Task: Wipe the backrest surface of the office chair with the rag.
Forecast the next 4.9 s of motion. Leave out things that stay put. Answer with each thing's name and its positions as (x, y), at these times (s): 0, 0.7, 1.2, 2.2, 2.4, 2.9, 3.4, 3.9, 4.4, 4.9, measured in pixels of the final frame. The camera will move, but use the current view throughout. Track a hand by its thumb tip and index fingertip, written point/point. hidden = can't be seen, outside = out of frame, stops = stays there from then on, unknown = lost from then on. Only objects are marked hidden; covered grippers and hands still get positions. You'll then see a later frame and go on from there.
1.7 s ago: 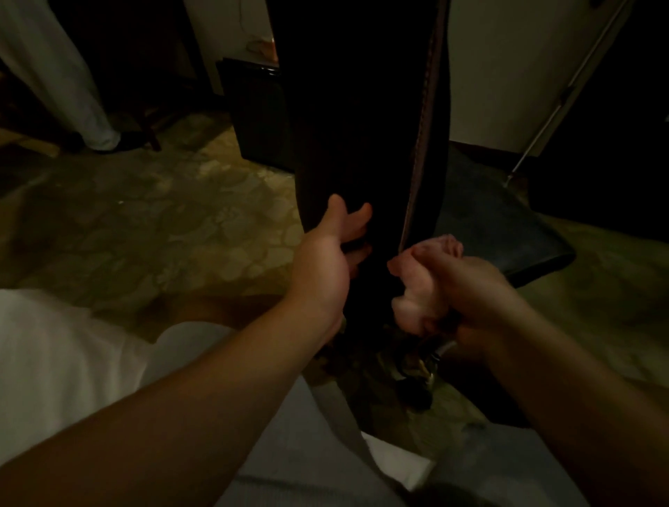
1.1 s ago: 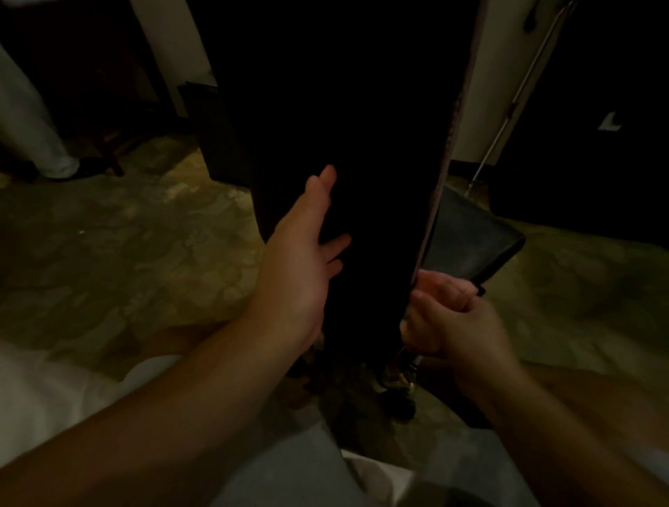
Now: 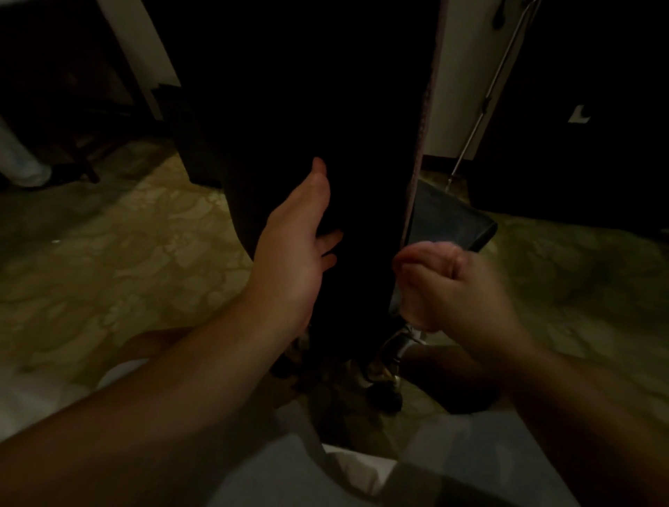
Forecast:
black office chair: (340, 178) (331, 150) (324, 150) (310, 113) (319, 89) (339, 126) (346, 124) (375, 94) (424, 37) (481, 0)
pink rag: (423, 270) (429, 262) (436, 230) (494, 119) (547, 60) (583, 51) outside outside outside outside
left hand: (317, 169)/(322, 148) (325, 192)/(322, 159) (343, 184)/(329, 152) (365, 49)/(370, 22) (438, 21)/outside (434, 118)/outside (435, 119)/outside (494, 58)/outside outside outside
right hand: (404, 267)/(393, 273) (405, 252)/(396, 278) (413, 218)/(405, 248) (455, 125)/(457, 158) (505, 79)/(483, 122) (531, 50)/(528, 103) (558, 12)/(551, 43) outside outside outside

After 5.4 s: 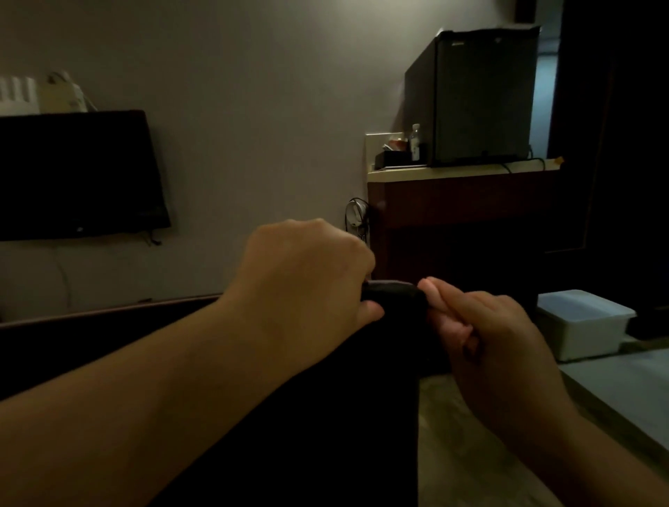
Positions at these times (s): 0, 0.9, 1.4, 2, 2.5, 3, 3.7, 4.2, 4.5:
black office chair: (303, 429) (333, 399) (339, 413) (331, 403) (311, 404) (289, 405) (271, 421) (269, 446) (275, 461)
pink rag: (450, 322) (463, 280) (457, 261) (453, 247) (441, 251) (423, 251) (408, 265) (417, 243) (414, 245)
left hand: (401, 296)/(365, 274) (385, 278)/(379, 268) (402, 273)/(395, 259) (376, 274)/(371, 259) (372, 279)/(358, 251) (354, 290)/(343, 268) (341, 301)/(335, 278) (339, 311)/(335, 280) (325, 326)/(332, 288)
right hand: (446, 310)/(431, 276) (450, 265)/(429, 253) (452, 253)/(428, 241) (452, 241)/(432, 229) (439, 250)/(424, 227) (423, 253)/(408, 224) (406, 266)/(387, 234) (418, 242)/(401, 215) (415, 244)/(397, 218)

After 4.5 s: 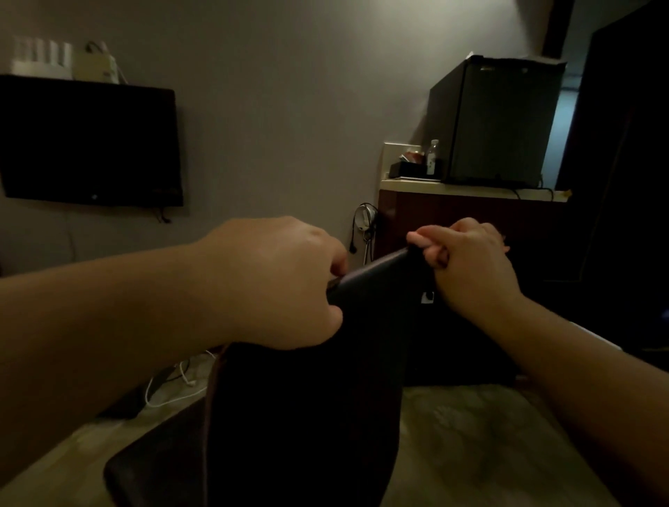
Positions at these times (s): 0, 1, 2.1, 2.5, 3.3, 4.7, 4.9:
black office chair: (298, 418) (318, 439) (357, 432) (363, 434) (346, 465) (370, 458) (370, 455)
pink rag: (431, 251) (441, 263) (473, 298) (473, 305) (475, 343) (465, 312) (455, 378)
left hand: (353, 308)/(360, 276) (359, 215)/(395, 294) (431, 232)/(437, 270) (432, 223)/(441, 276) (438, 236)/(430, 264) (432, 248)/(442, 271) (437, 249)/(440, 267)
right hand: (432, 250)/(417, 224) (436, 258)/(419, 237) (456, 283)/(441, 275) (469, 298)/(440, 292) (459, 334)/(442, 299) (459, 304)/(467, 299) (450, 379)/(441, 356)

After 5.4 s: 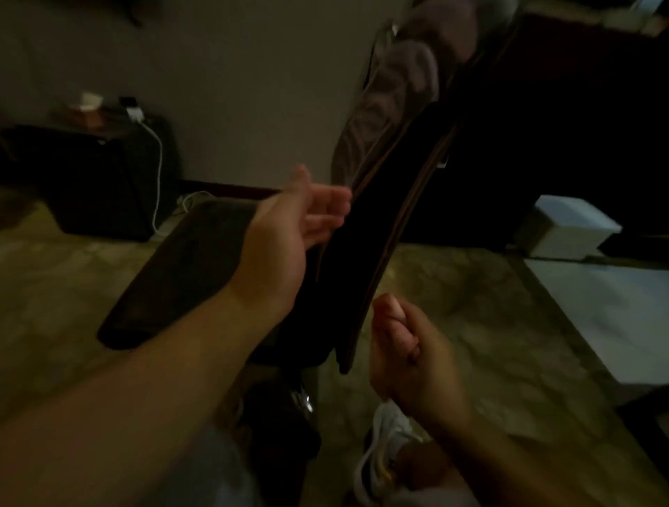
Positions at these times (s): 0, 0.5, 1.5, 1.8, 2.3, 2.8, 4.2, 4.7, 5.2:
black office chair: (334, 246) (326, 263) (315, 271) (316, 273) (312, 268) (315, 266) (323, 261) (326, 259) (325, 250)
pink rag: (393, 335) (345, 418) (343, 413) (338, 412) (349, 405) (347, 393) (362, 381) (357, 381) (342, 365)
left hand: (296, 165)/(344, 195) (329, 293)/(349, 303) (326, 289)/(348, 298) (330, 285)/(353, 298) (325, 276)/(353, 296) (320, 274)/(351, 293) (314, 279)/(353, 294) (320, 270)/(350, 294) (308, 260)/(352, 276)
right hand: (385, 317)/(376, 312) (345, 392)/(344, 397) (351, 388)/(346, 384) (348, 393)/(342, 387) (348, 378)/(344, 385) (339, 361)/(343, 374) (360, 345)/(353, 353) (362, 338)/(350, 349) (358, 322)/(337, 335)

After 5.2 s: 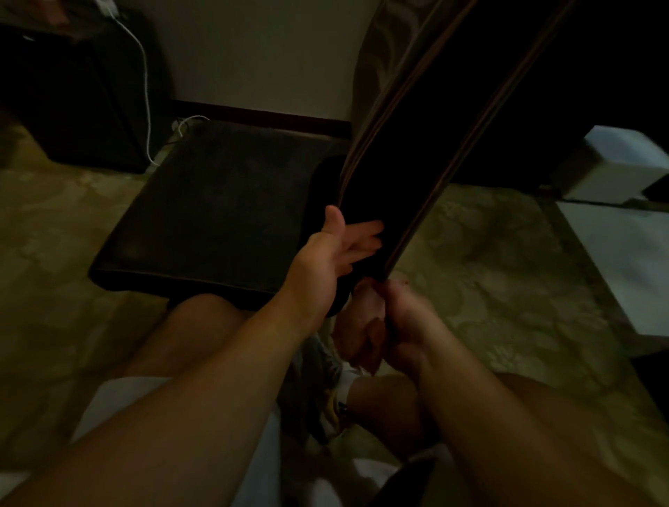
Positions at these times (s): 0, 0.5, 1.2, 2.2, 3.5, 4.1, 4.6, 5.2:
black office chair: (350, 188) (349, 185) (363, 161) (390, 101) (396, 100) (373, 123) (296, 151) (241, 153)
pink rag: (362, 324) (365, 320) (393, 293) (464, 216) (496, 178) (520, 156) (379, 277) (327, 289)
left hand: (328, 201)/(383, 223) (342, 208)/(389, 220) (359, 172)/(406, 195) (519, 124)/(460, 211) (415, 88)/(448, 123) (500, 201)/(498, 223) (254, 314)/(245, 292) (234, 299)/(217, 273)
right hand: (382, 276)/(357, 290) (384, 266)/(366, 285) (410, 223)/(378, 245) (475, 112)/(443, 141) (539, 54)/(491, 101) (556, 70)/(528, 118) (373, 229)/(373, 244) (326, 256)/(324, 257)

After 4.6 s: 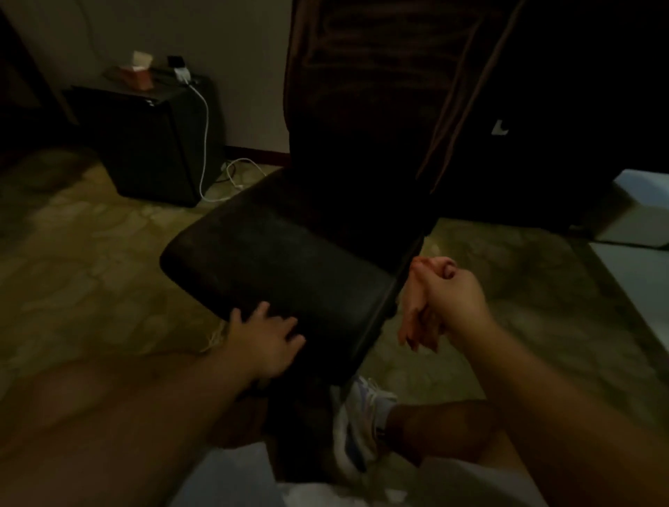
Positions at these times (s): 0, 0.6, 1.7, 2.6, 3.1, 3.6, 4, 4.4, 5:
black office chair: (345, 193) (298, 194) (205, 176) (224, 197) (226, 197) (221, 191) (219, 190) (220, 186) (217, 181)
pink rag: (420, 305) (373, 314) (277, 238) (201, 311) (205, 307) (213, 295) (219, 288) (222, 283) (233, 263)
left hand: (303, 334)/(293, 315) (284, 320)/(269, 297) (166, 242)/(168, 216) (160, 258)/(156, 236) (166, 264)/(160, 236) (171, 260)/(163, 238) (169, 261)/(163, 239) (174, 258)/(165, 238) (175, 261)/(163, 242)
right hand: (415, 262)/(414, 276) (372, 285)/(370, 285) (268, 211)/(264, 217) (203, 283)/(197, 286) (204, 278)/(200, 276) (209, 262)/(205, 267) (215, 257)/(210, 264) (215, 247)/(214, 250) (217, 226)/(214, 232)

